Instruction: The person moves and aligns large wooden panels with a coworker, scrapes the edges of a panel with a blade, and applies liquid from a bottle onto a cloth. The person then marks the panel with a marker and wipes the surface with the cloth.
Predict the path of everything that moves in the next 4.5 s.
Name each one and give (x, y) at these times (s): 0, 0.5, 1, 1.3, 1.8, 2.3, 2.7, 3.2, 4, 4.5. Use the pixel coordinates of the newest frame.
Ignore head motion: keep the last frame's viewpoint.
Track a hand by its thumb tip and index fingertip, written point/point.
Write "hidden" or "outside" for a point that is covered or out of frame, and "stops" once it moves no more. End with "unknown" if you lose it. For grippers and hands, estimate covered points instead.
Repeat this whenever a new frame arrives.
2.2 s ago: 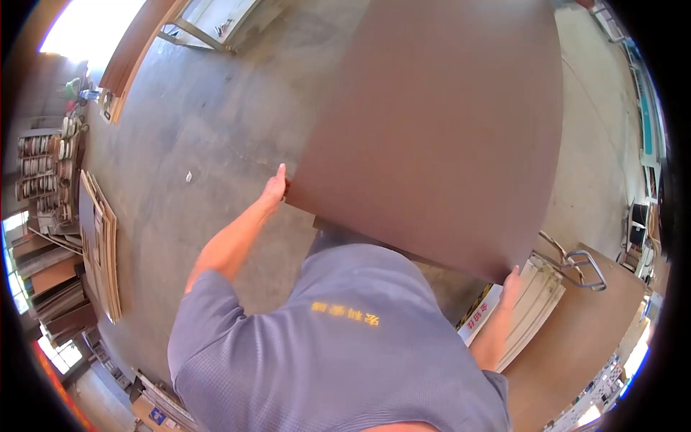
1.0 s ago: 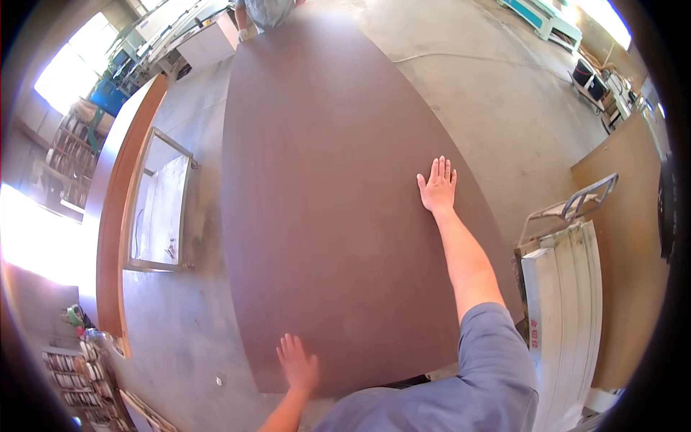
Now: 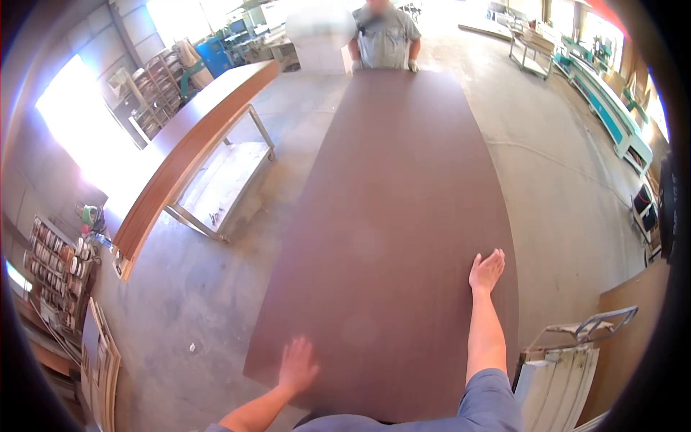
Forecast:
large dark brown panel: (399, 211) (399, 211) (399, 211) (399, 211) (399, 211) (399, 211) (387, 286) (389, 235) (346, 306) (341, 315)
left hand: (316, 367)/(309, 345) (318, 368)/(310, 346) (318, 368)/(310, 346) (300, 347)/(293, 342) (271, 357)/(267, 353) (255, 377)/(253, 371) (259, 381)/(259, 378) (263, 378)/(250, 363) (241, 369)/(250, 362) (244, 366)/(254, 361)
right hand: (480, 256)/(496, 249) (484, 258)/(499, 253) (488, 252)/(495, 244) (451, 324)/(462, 308) (391, 424)/(409, 407) (385, 423)/(404, 409) (415, 419)/(419, 420) (439, 414)/(430, 415) (413, 422)/(408, 426) outside

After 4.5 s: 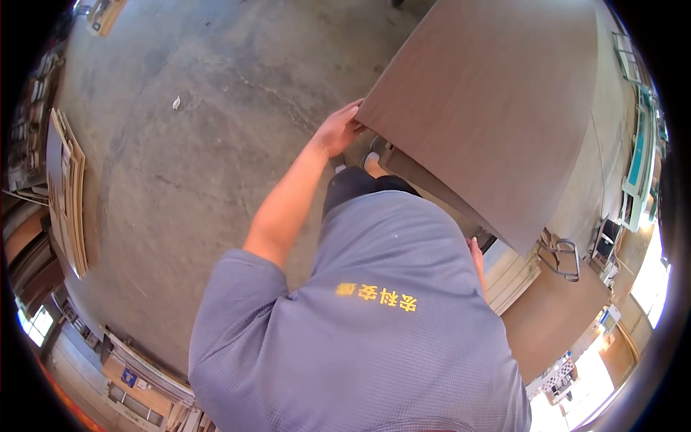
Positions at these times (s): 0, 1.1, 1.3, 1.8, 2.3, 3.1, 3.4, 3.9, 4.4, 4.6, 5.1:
large dark brown panel: (502, 92) (517, 88) stops
left hand: (357, 106)/(370, 101) (378, 155)/(360, 118) (384, 150)/(360, 115) (380, 157)/(363, 119) (430, 98)/(421, 80) (430, 82)/(415, 69) (423, 138)/(409, 115) (432, 98)/(420, 79) (383, 171)/(376, 157) (379, 173)/(370, 160) (377, 168)/(370, 160)
right hand: (473, 237)/(461, 238) (461, 239)/(450, 244) (457, 243)/(447, 246) (460, 233)/(451, 239) (458, 240)/(450, 245) (444, 243)/(439, 246) (447, 237)/(442, 240) (452, 237)/(447, 246) (448, 222)/(441, 224) (462, 204)/(455, 202) (473, 183)/(483, 169)

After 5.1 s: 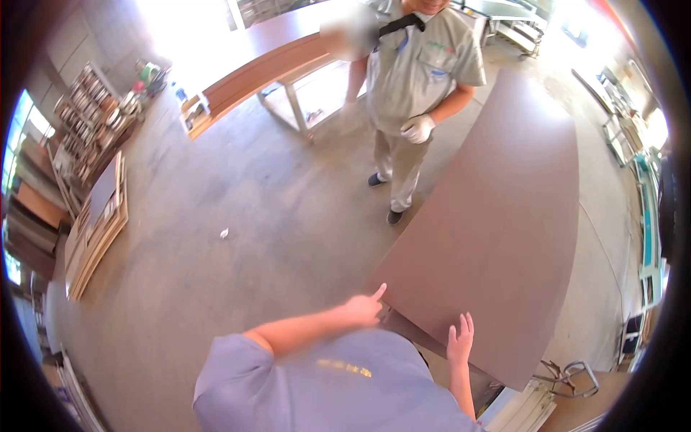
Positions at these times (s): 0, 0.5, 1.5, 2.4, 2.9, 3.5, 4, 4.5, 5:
left hand: (374, 319)/(371, 314) (365, 298)/(370, 294) (321, 271)/(321, 273) (311, 264)/(311, 265) (299, 259)/(304, 258) (290, 285)/(289, 288) (281, 291)/(286, 284) (199, 157)/(198, 154) (201, 114)/(194, 108)
right hand: (451, 329)/(461, 318) (394, 277)/(404, 258) (411, 240)/(413, 230) (416, 261)/(431, 249) (398, 286)/(418, 275) (431, 193)/(443, 178) (443, 210)/(456, 196) (456, 230)/(471, 235) (289, 134)/(294, 139)

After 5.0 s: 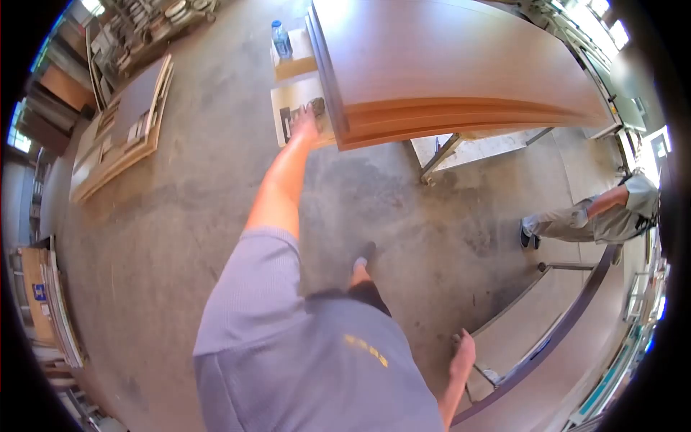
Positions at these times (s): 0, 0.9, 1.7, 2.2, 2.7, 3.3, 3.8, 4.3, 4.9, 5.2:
blue plastic bottle: (282, 41) (281, 37) (394, 222) (428, 427) outside outside outside outside stops
crumpled gray cloth: (315, 107) (312, 55) (426, 233) (434, 429) outside outside outside (467, 427) (475, 418) (486, 410)
left hand: (318, 126)/(308, 104) (286, 40)/(271, 31) (372, 231)/(409, 215) (420, 424)/(438, 421) outside outside outside outside outside outside
right hand: (466, 339)/(463, 333) (313, 50)/(314, 47) (431, 235)/(422, 236) outside/(437, 424) outside outside outside (471, 424)/(475, 424) (479, 416)/(481, 415) (491, 407)/(497, 405)

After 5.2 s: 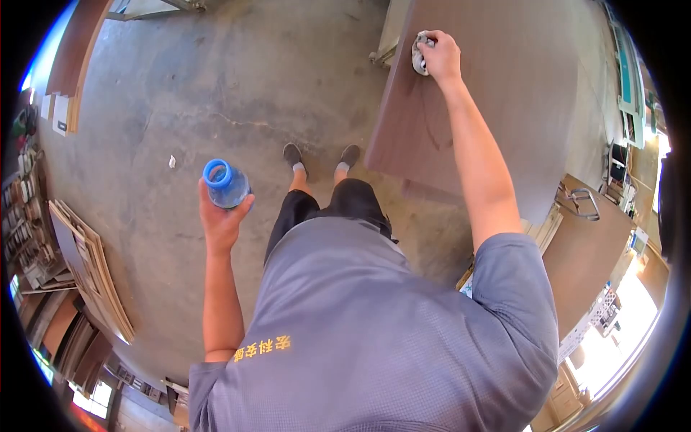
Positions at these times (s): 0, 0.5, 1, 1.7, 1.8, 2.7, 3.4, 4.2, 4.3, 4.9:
blue plastic bottle: (226, 185) (235, 183) (234, 184) (238, 186) (239, 185) (156, 94) (32, 135) (40, 126) stops
crumpled gray cloth: (422, 54) (388, 154) (384, 169) (422, 29) (415, 60) (356, 168) (114, 26) (59, 104) stops
left hand: (252, 196)/(224, 174) (259, 195)/(231, 169) (260, 196)/(231, 168) (264, 197)/(233, 173) (264, 196)/(233, 171) (172, 121)/(173, 79) (40, 127)/(35, 136) (46, 120)/(42, 124) (50, 126)/(44, 132) (133, 118)/(137, 118)
right hand: (420, 43)/(426, 34) (385, 153)/(387, 148) (383, 167)/(384, 162) (429, 39)/(421, 34) (426, 73)/(416, 68) (358, 175)/(358, 155) (92, 28)/(93, 23) (56, 124)/(55, 121) (69, 120)/(73, 113) (197, 195)/(192, 194)

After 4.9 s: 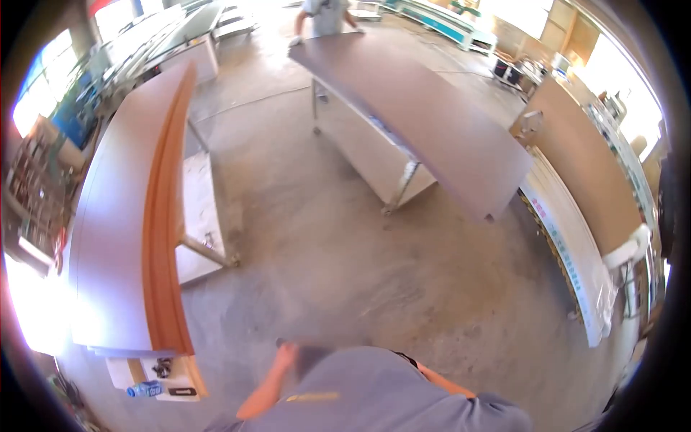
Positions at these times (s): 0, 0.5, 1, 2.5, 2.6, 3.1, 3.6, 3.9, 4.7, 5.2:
large dark brown panel: (410, 108) (410, 108) (410, 108) (457, 106) (458, 108) (463, 109) (455, 102) (449, 95) (448, 97) (439, 95)
left hand: (296, 345)/(294, 347) (434, 291)/(429, 289) (483, 230)/(481, 231) (468, 195)/(462, 209) (471, 193)/(464, 207) (480, 187)/(472, 201) (480, 185)/(473, 204) (486, 174)/(480, 194) (482, 176)/(478, 191) (486, 152)/(480, 148)
right hand: (405, 351)/(395, 361) (515, 257)/(505, 258) (535, 184)/(530, 186) (522, 176)/(516, 194) (524, 172)/(517, 190) (530, 162)/(519, 163) (524, 161)/(516, 165) (520, 164)/(511, 167) (520, 161)/(511, 165) (514, 164)/(507, 166)

